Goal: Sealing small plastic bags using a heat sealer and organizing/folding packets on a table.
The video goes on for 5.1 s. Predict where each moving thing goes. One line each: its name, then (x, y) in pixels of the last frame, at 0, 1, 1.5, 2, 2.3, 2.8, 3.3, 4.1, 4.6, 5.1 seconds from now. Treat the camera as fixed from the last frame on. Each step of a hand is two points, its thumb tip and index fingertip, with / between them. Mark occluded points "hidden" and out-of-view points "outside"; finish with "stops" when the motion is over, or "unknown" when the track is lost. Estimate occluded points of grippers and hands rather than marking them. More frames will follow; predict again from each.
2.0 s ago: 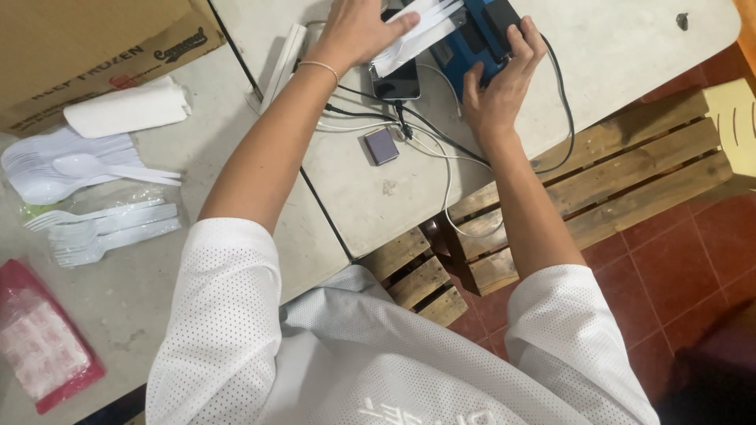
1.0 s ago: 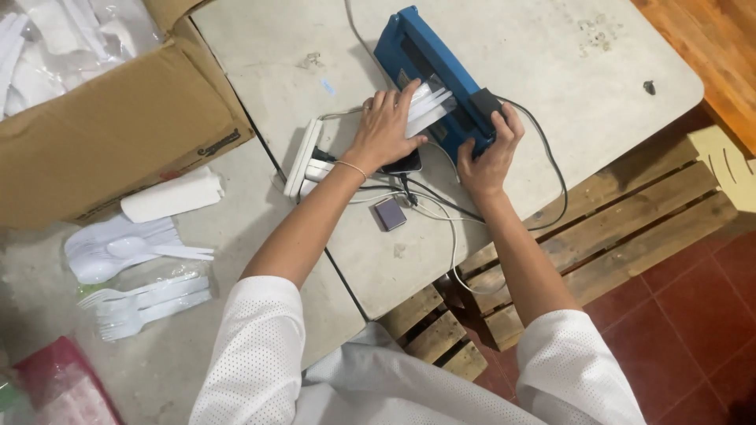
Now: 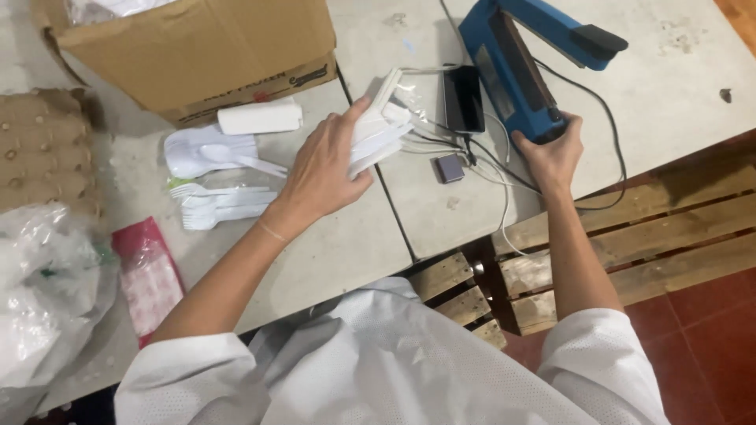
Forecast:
bagged white cutlery and napkin set: (373, 137) (267, 236) (274, 241) (285, 232) (283, 228) (290, 237) (245, 205) outside hidden hidden
blue heat sealer: (520, 65) (478, 140) (458, 167) (453, 161) (442, 153) (463, 137) (439, 147) stops
white power strip with chargers: (384, 94) (384, 94) (384, 94) (384, 94) (384, 94) (384, 94) (384, 94) (384, 94) (374, 85) (373, 69)
left hand: (361, 170)/(367, 98) (269, 263)/(249, 199) (275, 266)/(261, 207) (284, 257)/(273, 199) (279, 253)/(270, 198) (281, 255)/(277, 223) (241, 223)/(234, 188) outside (374, 102)/(367, 66) (383, 103)/(375, 60)
right hand: (512, 135)/(558, 115) (445, 202)/(502, 190) (433, 228)/(491, 214) (450, 234)/(504, 212) (454, 230)/(508, 202) (465, 233)/(515, 199) (424, 272)/(427, 279) (336, 270)/(326, 270) (393, 190)/(388, 179) (400, 131)/(404, 111)

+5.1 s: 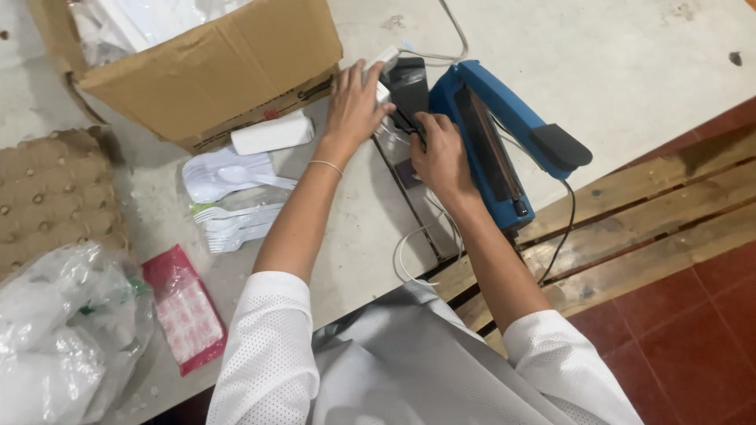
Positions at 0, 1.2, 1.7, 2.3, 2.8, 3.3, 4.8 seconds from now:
black smartphone: (410, 91) (435, 95) (430, 103) (389, 138) (364, 155) (357, 150) (412, 150)
white power strip with chargers: (378, 73) (370, 68) (354, 104) stops
white charging cable: (399, 250) (399, 250) (399, 250) (399, 250) (378, 262) (372, 251) (365, 243)
left hand: (394, 106)/(381, 64) (390, 99)/(375, 88) (411, 118)/(403, 108) (376, 136)/(376, 131) (331, 136)/(345, 138) (309, 117)/(341, 117) (392, 104)/(388, 92)
right hand: (416, 132)/(417, 112) (443, 111)/(462, 92) (434, 124)/(450, 110) (445, 130)/(455, 107) (395, 179)/(406, 159) (414, 167)/(411, 158) (417, 151)/(401, 133)

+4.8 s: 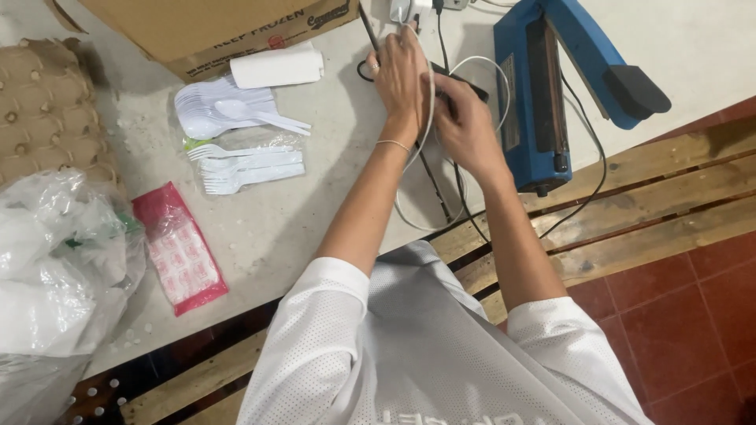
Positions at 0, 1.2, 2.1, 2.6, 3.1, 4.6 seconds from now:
black smartphone: (451, 86) (451, 85) (463, 20) outside outside (460, 10)
white charging cable: (402, 189) (413, 197) (440, 103) (479, 103) (523, 67) (429, 138)
left hand: (414, 43)/(411, 29) (404, 97)/(399, 85) (441, 134)/(408, 81) (466, 53)/(445, 12) (408, 62)/(385, 42) (413, 21)/(425, 15)
right hand: (441, 99)/(425, 76) (455, 111)/(442, 109) (471, 22)/(485, 35) outside outside (470, 15)/(456, 32)

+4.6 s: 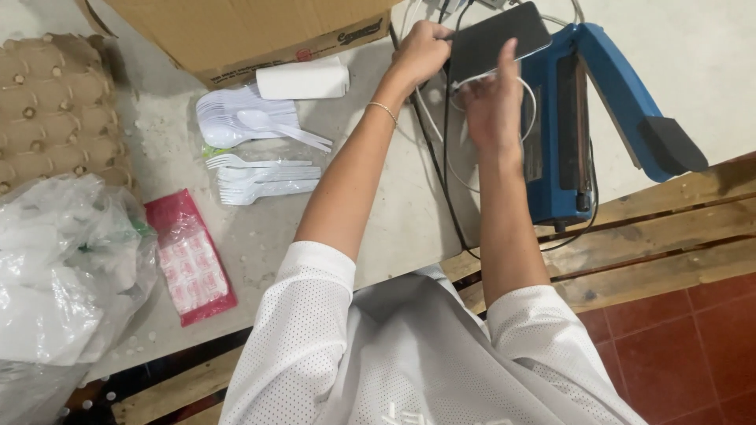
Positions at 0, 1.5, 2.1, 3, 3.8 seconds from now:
black smartphone: (499, 41) (508, 8) (499, 6) (485, 13) outside
white charging cable: (455, 165) (415, 207) stops
left hand: (448, 47)/(459, 41) outside (437, 15)/outside (287, 194)/(299, 187) outside
right hand: (510, 50)/(492, 64) (468, 155)/(510, 120) (443, 51)/(488, 14) (468, 40)/(473, 12) (463, 50)/outside

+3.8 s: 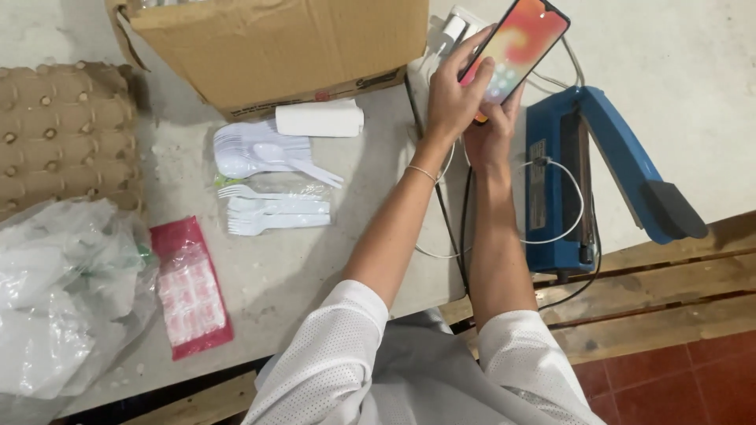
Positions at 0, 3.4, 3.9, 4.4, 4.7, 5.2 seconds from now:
black smartphone: (515, 52) (523, 65) (522, 65) (523, 66) (515, 71) (509, 94)
left hand: (492, 61)/(492, 29) outside (245, 44)/(266, 29) unknown
right hand: (477, 103)/(511, 53) (545, 82)/(494, 51) (545, 83)/(495, 53) (543, 82)/(495, 55) (509, 85)/(503, 68) (496, 102)/(520, 101)

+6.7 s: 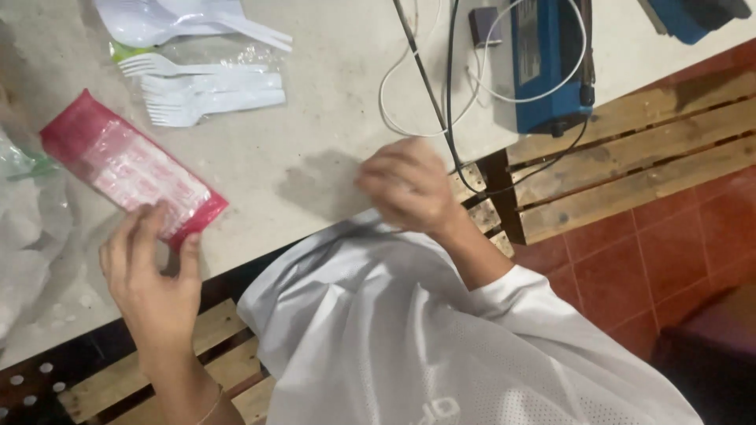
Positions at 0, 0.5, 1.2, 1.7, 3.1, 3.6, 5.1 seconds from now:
blue heat sealer: (555, 45) (553, 40) (503, 45) (461, 74) stops
pink pack of plastic bags: (135, 169) (134, 176) (129, 176) (115, 173) (80, 174) (79, 180) (91, 192)
left hand: (192, 234)/(166, 209) (178, 227)/(171, 224) (165, 228)/(161, 224) (156, 217)/(147, 207) (131, 212)/(132, 193) (131, 214)/(133, 196) (247, 200)/(229, 179)
right hand: (384, 180)/(379, 181) (532, 93)/(622, 69) (474, 138)/(557, 103) (379, 210)/(376, 211) (153, 200)/(159, 198) (159, 211)/(167, 207) (317, 58)/(307, 57)

